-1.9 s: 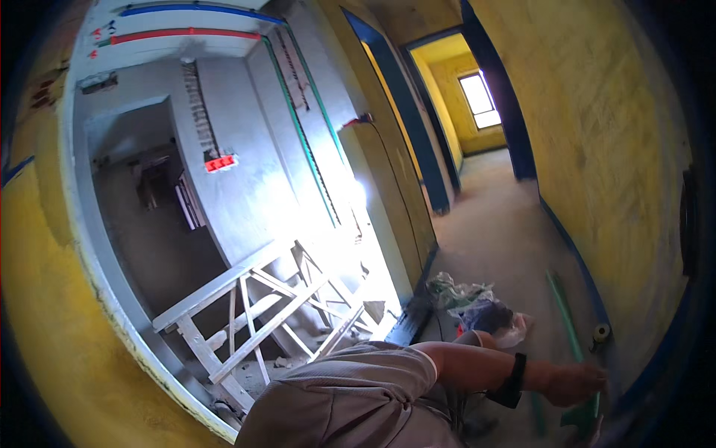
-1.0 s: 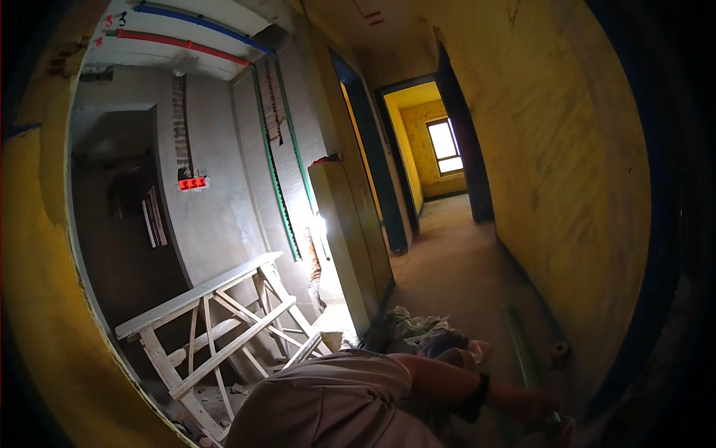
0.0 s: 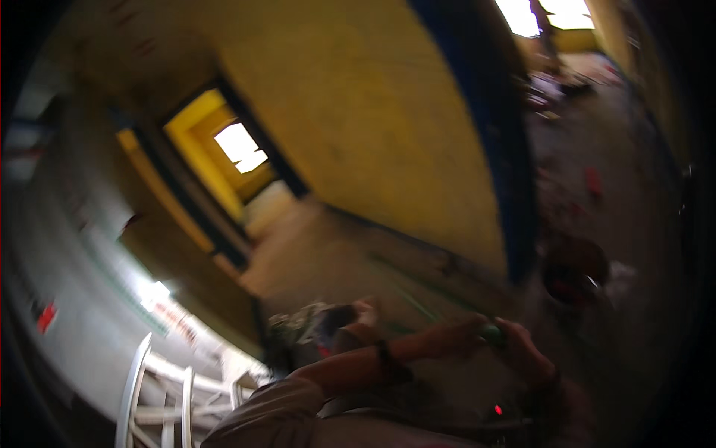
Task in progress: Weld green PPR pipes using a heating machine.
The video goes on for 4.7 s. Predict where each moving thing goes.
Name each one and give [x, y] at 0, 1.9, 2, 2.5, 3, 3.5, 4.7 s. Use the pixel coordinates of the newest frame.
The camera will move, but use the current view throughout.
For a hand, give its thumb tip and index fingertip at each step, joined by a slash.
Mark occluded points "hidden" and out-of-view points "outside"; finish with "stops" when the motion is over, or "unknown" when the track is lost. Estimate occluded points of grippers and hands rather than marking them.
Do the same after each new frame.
long green PPR pipe: [431, 316] [438, 315] [438, 316] [436, 318] [451, 314] [453, 314] [456, 329]
green PPR tee fitting: [492, 334] [522, 357] [522, 357] [505, 366] [525, 347] [525, 355] [517, 379]
left hand: [476, 346]/[482, 327] [504, 377]/[510, 356] [504, 377]/[510, 357] [500, 378]/[509, 361] [509, 365]/[517, 344] [507, 370]/[519, 349] [505, 388]/[522, 374]
right hand: [489, 334]/[492, 328] [517, 354]/[532, 344] [518, 354]/[533, 342] [514, 347]/[522, 356] [520, 354]/[514, 361] [515, 368]/[526, 362] [504, 387]/[516, 370]

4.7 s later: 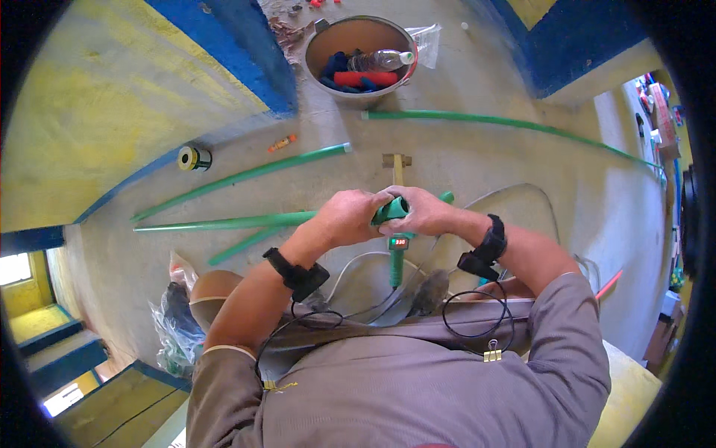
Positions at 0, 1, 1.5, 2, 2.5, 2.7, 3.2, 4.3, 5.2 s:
long green PPR pipe: [268, 221] [247, 178] [256, 178] [251, 182] [258, 218] [266, 230] [264, 235] [241, 195] [242, 198]
green PPR tee fitting: [392, 211] [438, 167] [434, 172] [440, 190] [461, 189] [462, 220] [419, 296] [387, 283] [369, 280]
green pipe welding machine: [398, 235] [398, 235] [398, 235] [402, 239] [417, 229] [418, 219] [437, 251] [401, 229] [377, 234]
left hand: [388, 230]/[392, 200] [339, 165]/[324, 167] [347, 169]/[328, 174] [340, 187]/[334, 182] [358, 200]/[345, 194] [357, 187]/[348, 185] [356, 173]/[344, 177] [298, 132]/[293, 134] [295, 144]/[286, 148]
right hand: [386, 231]/[380, 200] [432, 161]/[434, 162] [426, 168]/[428, 165] [431, 188]/[435, 179] [451, 189]/[453, 179] [456, 213]/[454, 215] [417, 283]/[419, 285] [395, 264]/[404, 271] [367, 267]/[370, 272]

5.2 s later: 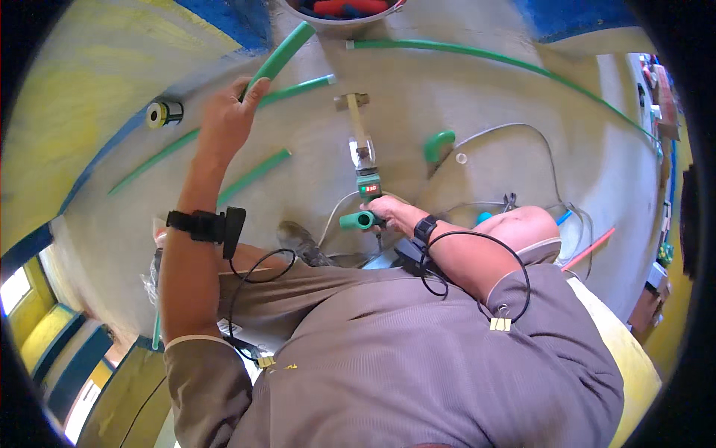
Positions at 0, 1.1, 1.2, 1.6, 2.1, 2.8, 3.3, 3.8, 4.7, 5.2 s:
long green PPR pipe: [213, 151] [223, 159] [223, 150] [224, 138] [226, 136] [238, 142] [234, 172] [247, 199] [250, 209] [257, 212]
green PPR tee fitting: [360, 221] [403, 219] [423, 182] [425, 110] [423, 104] [435, 121] [438, 132] [450, 162] [460, 192] [466, 197]
green pipe welding machine: [366, 171] [387, 160] [387, 160] [387, 160] [387, 160] [400, 179] [402, 192] [406, 207] [405, 216] [409, 219]
left hand: [267, 81]/[257, 87] [324, 106]/[311, 110] [323, 104]/[309, 107] [328, 103]/[313, 105] [330, 105]/[317, 108] [344, 131]/[333, 120] [343, 152]/[331, 140] [339, 186]/[331, 168] [340, 205]/[335, 184] [346, 212]/[345, 192]
right hand: [357, 207]/[361, 213] [397, 204]/[406, 211] [414, 166]/[415, 174] [419, 111]/[420, 102] [414, 105]/[416, 103] [426, 126]/[424, 115] [432, 140]/[427, 125] [440, 175]/[437, 153] [450, 206]/[450, 185] [455, 209]/[455, 191]

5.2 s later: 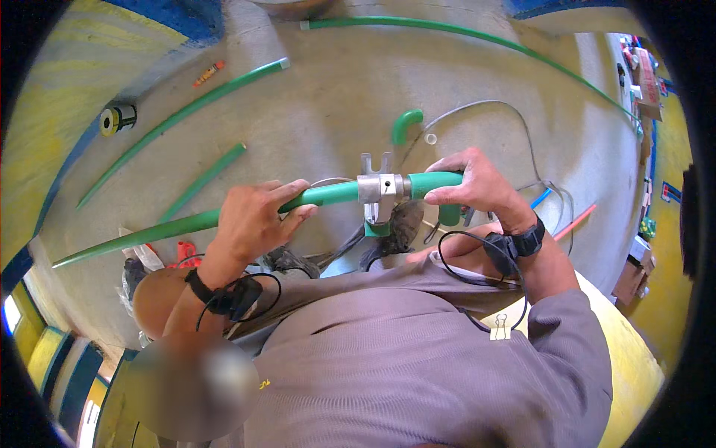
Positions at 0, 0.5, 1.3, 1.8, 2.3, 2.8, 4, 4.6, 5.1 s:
long green PPR pipe: [209, 220] [211, 219] [217, 225] [223, 223] [228, 220] [226, 224] [206, 217] [209, 213] [216, 221]
left hand: [307, 211]/[304, 188] [310, 218]/[309, 193] [325, 219]/[320, 196] [321, 223]/[317, 201] [326, 218]/[320, 194] [332, 222]/[321, 198] [307, 220]/[268, 212] [312, 214]/[273, 206] [327, 218]/[292, 213]
right hand: [430, 200]/[429, 180] [430, 208]/[430, 191] [434, 206]/[434, 184] [430, 209]/[429, 183] [430, 209]/[432, 192] [434, 204]/[439, 191] [429, 203]/[440, 193] [434, 205]/[444, 193] [432, 202]/[437, 190]

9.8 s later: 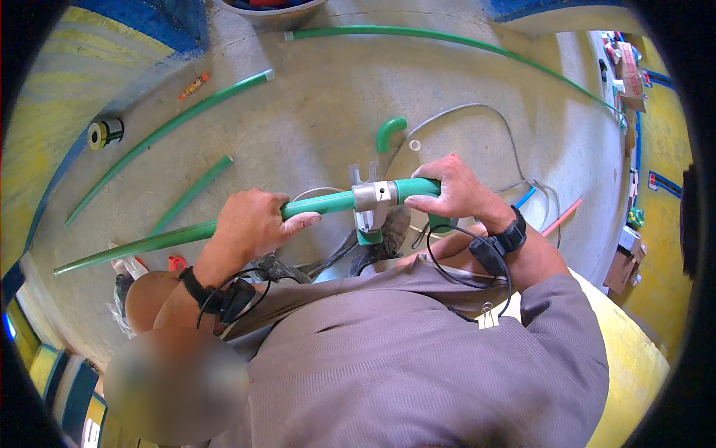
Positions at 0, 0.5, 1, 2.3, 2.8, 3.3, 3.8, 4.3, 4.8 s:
long green PPR pipe: [207, 231] [205, 230] [206, 229] [184, 232] [157, 179] [166, 168] [173, 151] [85, 252] [162, 314]
green PPR tee fitting: [425, 193] [426, 192] [427, 191] [438, 160] [337, 252] [325, 224] [322, 220] [328, 191] [353, 275]
green pipe welding machine: [370, 216] [370, 216] [369, 216] [354, 198] [339, 173] [335, 162] [337, 160] [292, 180] [292, 180]
left hand: [315, 221]/[276, 219] [315, 220]/[275, 218] [317, 221]/[279, 218] [291, 194]/[253, 204] [272, 117]/[234, 140] [270, 111]/[237, 132] [254, 120]/[236, 116] [139, 249]/[113, 223] [235, 304]/[204, 290]
right hand: [410, 204]/[419, 190] [410, 204]/[419, 189] [415, 204]/[419, 186] [429, 172]/[434, 156] [345, 262]/[332, 244] [329, 235]/[321, 216] [325, 232]/[319, 213] [328, 228]/[315, 185] [352, 285]/[335, 245]

